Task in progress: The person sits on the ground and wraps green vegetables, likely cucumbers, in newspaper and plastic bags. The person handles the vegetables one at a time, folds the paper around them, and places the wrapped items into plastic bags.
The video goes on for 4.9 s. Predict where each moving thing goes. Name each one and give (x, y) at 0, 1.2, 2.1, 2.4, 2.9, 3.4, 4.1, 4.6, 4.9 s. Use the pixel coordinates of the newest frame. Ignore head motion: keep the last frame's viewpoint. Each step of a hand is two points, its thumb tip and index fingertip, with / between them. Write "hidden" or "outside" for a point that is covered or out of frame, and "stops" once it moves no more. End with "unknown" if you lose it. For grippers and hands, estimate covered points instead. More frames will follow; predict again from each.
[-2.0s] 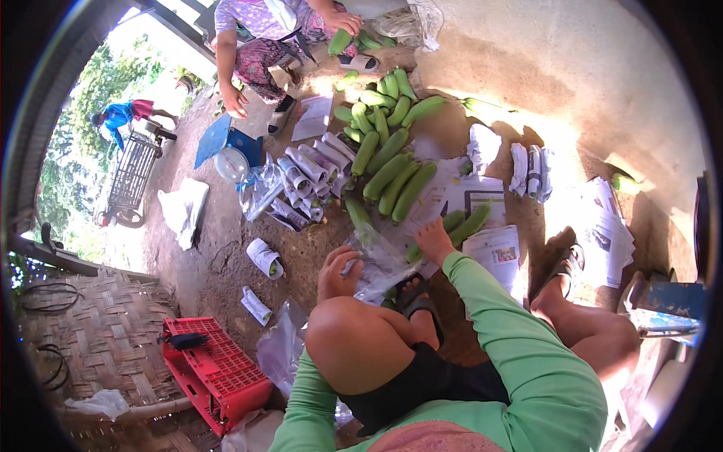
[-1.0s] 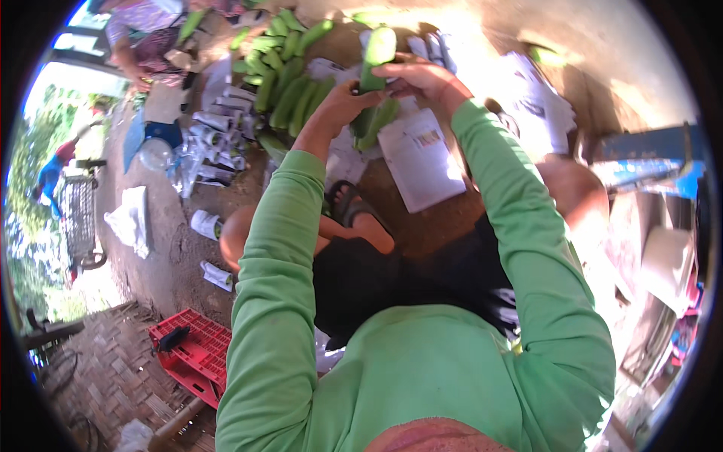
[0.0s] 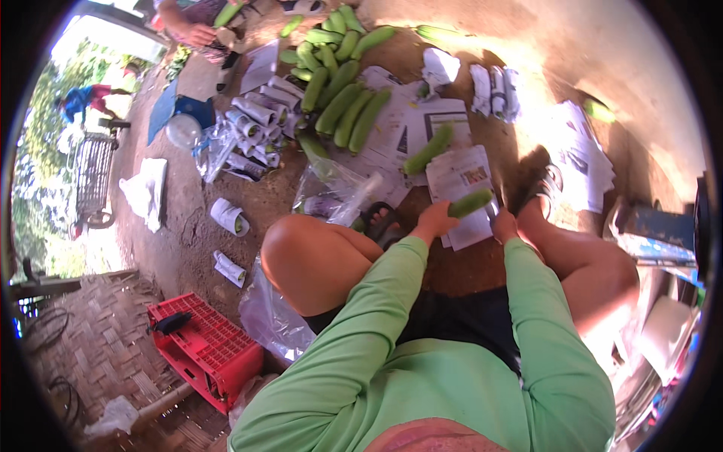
green gourd: (469, 203) (477, 199) (466, 194) (459, 172) (462, 169) (427, 156) (411, 180) (362, 204) (334, 201)
newspaper sheet: (463, 194) (467, 192) (463, 177) (460, 170) (470, 169) (423, 151) (403, 173) (357, 196) (332, 196)
left hand: (458, 222)/(450, 208) (464, 214)/(461, 200) (454, 194)/(449, 195) (462, 207)/(455, 186) (477, 190)/(467, 165) (417, 145)/(429, 147) (330, 205)/(320, 183) (338, 213)/(336, 207) (348, 224)/(344, 228)
right hand: (490, 210)/(498, 215) (501, 200)/(501, 201) (484, 181)/(486, 170) (468, 199)/(465, 189) (470, 164)/(480, 152) (428, 158)/(426, 165) (419, 185)/(425, 193) (376, 215)/(381, 219) (352, 211)/(355, 210)

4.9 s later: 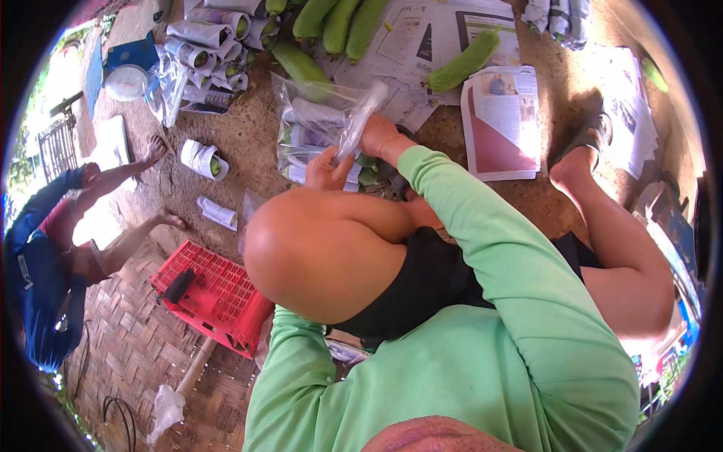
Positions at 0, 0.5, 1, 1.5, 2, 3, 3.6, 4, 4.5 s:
green gourd: (366, 25) (366, 25) (366, 25) (369, 7) (418, 7) (483, 123) (495, 133) (497, 134) (502, 134)
newspaper sheet: (502, 122) (502, 122) (502, 125) (494, 119) (486, 120) (476, 111) (485, 112) (485, 111) (490, 114)
left hand: (351, 157)/(346, 161) (286, 68)/(269, 77) (364, 39)/(345, 25) (362, 34)/(345, 25) (373, 34)/(355, 16) (460, 143)/(451, 116) (482, 170)/(481, 156) (480, 163)/(481, 157) (476, 157)/(479, 143)
right hand: (352, 133)/(356, 129) (387, 139)/(388, 133) (512, 84)/(514, 78) (517, 132)/(535, 126) (514, 131)/(521, 126) (501, 147)/(504, 147) (511, 149)/(511, 144) (518, 142)/(524, 139) (496, 153)/(494, 153)

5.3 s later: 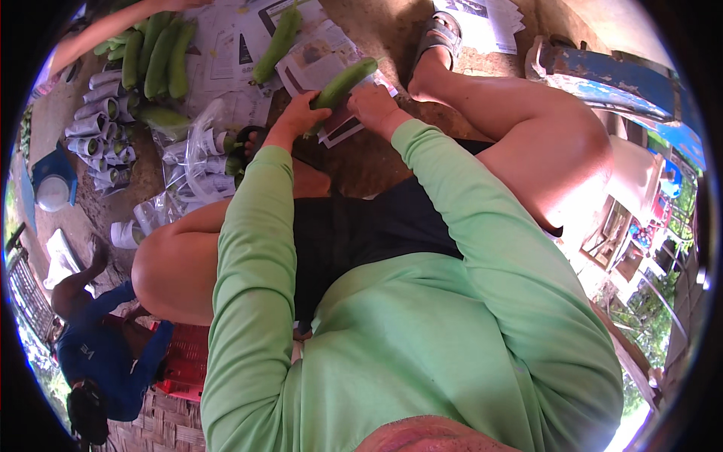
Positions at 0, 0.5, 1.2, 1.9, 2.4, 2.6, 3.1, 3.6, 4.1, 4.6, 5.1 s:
green gourd: (341, 87) (343, 99) (351, 82) (263, 80) (172, 138) (204, 129) (238, 147) (240, 135) (244, 104) (236, 115) (200, 124)
green gourd: (165, 118) (165, 118) (165, 118) (165, 118) (168, 118) (169, 119) (172, 119) (150, 134) (143, 148) stops
newspaper sheet: (328, 72) (334, 87) (346, 74) (260, 80) (173, 138) (204, 128) (234, 148) (234, 137) (238, 106) (234, 115) (197, 124)
clear plastic bag: (198, 158) (198, 158) (198, 158) (198, 158) (198, 158) (198, 158) (198, 158) (198, 158) (198, 158) (186, 149) (194, 147)
left hand: (328, 114)/(324, 96) (332, 107)/(335, 101) (333, 93)/(324, 74) (268, 106)/(267, 62) (180, 152)/(187, 109) (187, 149)/(190, 123) (156, 111)/(148, 125) (134, 141)/(142, 144) (140, 160)/(141, 167) (209, 139)/(197, 137) (225, 128)/(205, 126)
right hand: (355, 108)/(355, 110) (360, 96)/(358, 93) (343, 100)/(342, 93) (283, 96)/(263, 66) (201, 71)/(176, 74) (252, 140)/(223, 115) (267, 148)/(282, 145) (270, 132)/(276, 135) (277, 99)/(280, 102) (268, 116)/(268, 114) (235, 123)/(230, 117)

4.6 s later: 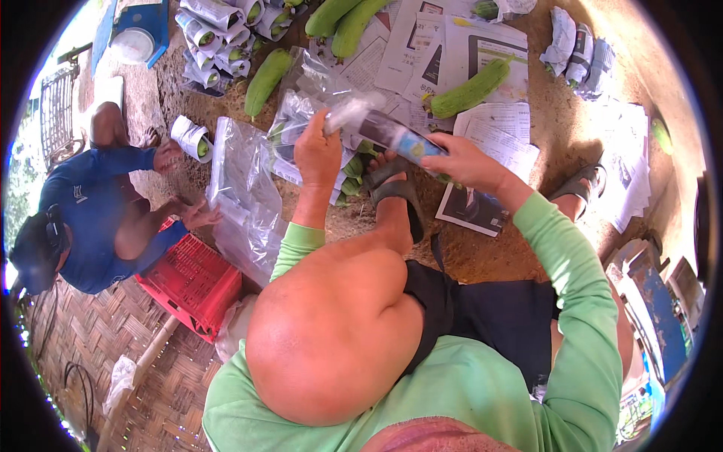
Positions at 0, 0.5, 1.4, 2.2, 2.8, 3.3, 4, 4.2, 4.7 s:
green gourd: (395, 138) (339, 98) (319, 95) hidden hidden hidden hidden hidden hidden
green gourd: (330, 15) (330, 15) (417, 27) (421, 42) stops
green gourd: (356, 24) (356, 24) (356, 24) (352, 14) (505, 142) (475, 170) (490, 132) stops
newspaper sheet: (393, 137) (336, 96) (317, 93) hidden hidden hidden hidden hidden hidden
newspaper sheet: (488, 175) (488, 175) (488, 173) (488, 173) (482, 180) (486, 165) (488, 158) stops
clear plastic bag: (313, 119) (322, 123) (315, 134) stops
left hand: (344, 127)/(331, 113) (367, 128)/(346, 108) (418, 49)/(393, 36) (342, 35)/(340, 34) (487, 169)/(482, 148) (466, 197)/(462, 173) (482, 157)/(472, 133) (484, 155)/(473, 132) (484, 153)/(474, 125)
right hand: (424, 162)/(419, 151) (375, 123)/(372, 112) (461, 141)/(460, 132) (501, 150)/(501, 141) (515, 143)/(518, 132) (506, 128)/(508, 122) (512, 164)/(526, 159) (511, 169)/(524, 164) (516, 186)/(523, 184)

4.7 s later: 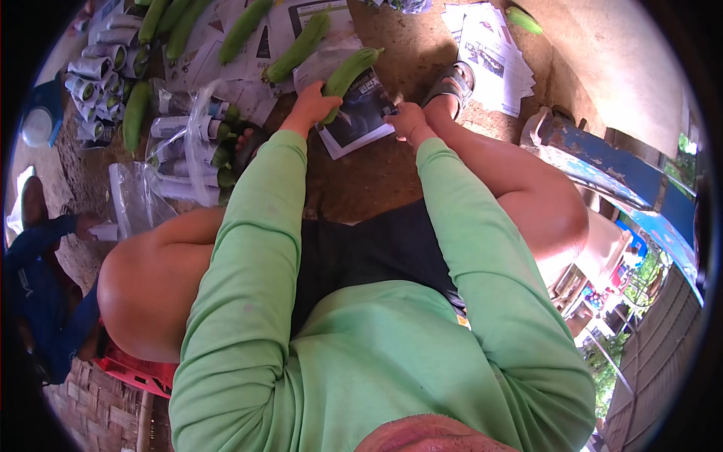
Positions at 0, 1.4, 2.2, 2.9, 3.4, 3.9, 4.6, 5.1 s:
green gourd: (345, 79) (342, 93) (364, 91) (319, 42) (222, 103) (262, 119) (195, 131) hidden
newspaper sheet: (350, 104) (334, 80) (363, 91) (311, 41) (222, 103) (262, 119) (191, 131) hidden
left hand: (339, 101)/(325, 84) (337, 89)/(331, 94) (341, 94)/(344, 55) (236, 51)/(262, 1) (197, 150)/(209, 87) (205, 156)/(184, 148) (199, 159)/(191, 154) (187, 151)/(166, 151)
right hand: (386, 120)/(393, 116) (369, 69)/(382, 58) (335, 98)/(331, 89) (316, 60)/(333, 31) (276, 119)/(248, 84) (303, 142)/(298, 119) (213, 160)/(211, 141) (290, 75)/(284, 69)

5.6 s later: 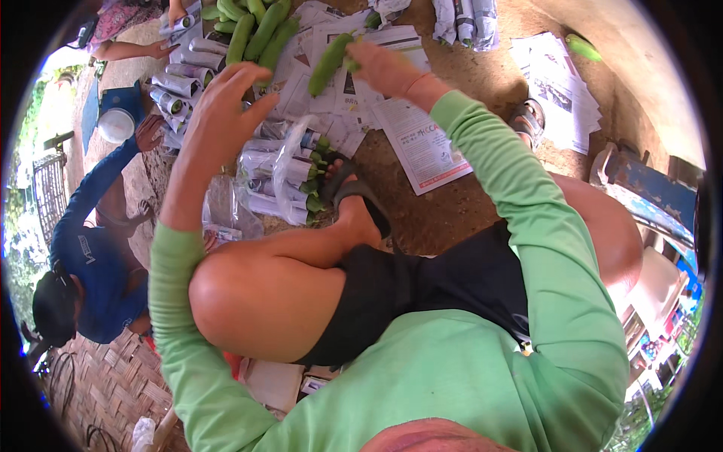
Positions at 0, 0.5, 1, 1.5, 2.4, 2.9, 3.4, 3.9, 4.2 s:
green gourd: (361, 56) (431, 79) (417, 126) (422, 122) (419, 122) (421, 122) (419, 123) (416, 122) (412, 122)
left hand: (272, 99)/(263, 73) (428, 101)/(421, 85) (403, 150)/(391, 130) (410, 147)/(396, 123) (409, 147)/(395, 130) (411, 147)/(397, 131) (411, 147)/(396, 130) (408, 148)/(394, 131) (405, 150)/(391, 132)
right hand: (355, 71)/(347, 56) (460, 30)/(437, 22) (451, 142)/(460, 133) (455, 140)/(462, 130) (450, 143)/(464, 136) (454, 152)/(467, 146) (449, 146)/(465, 138) (443, 135)/(455, 128) (436, 117)/(451, 102)

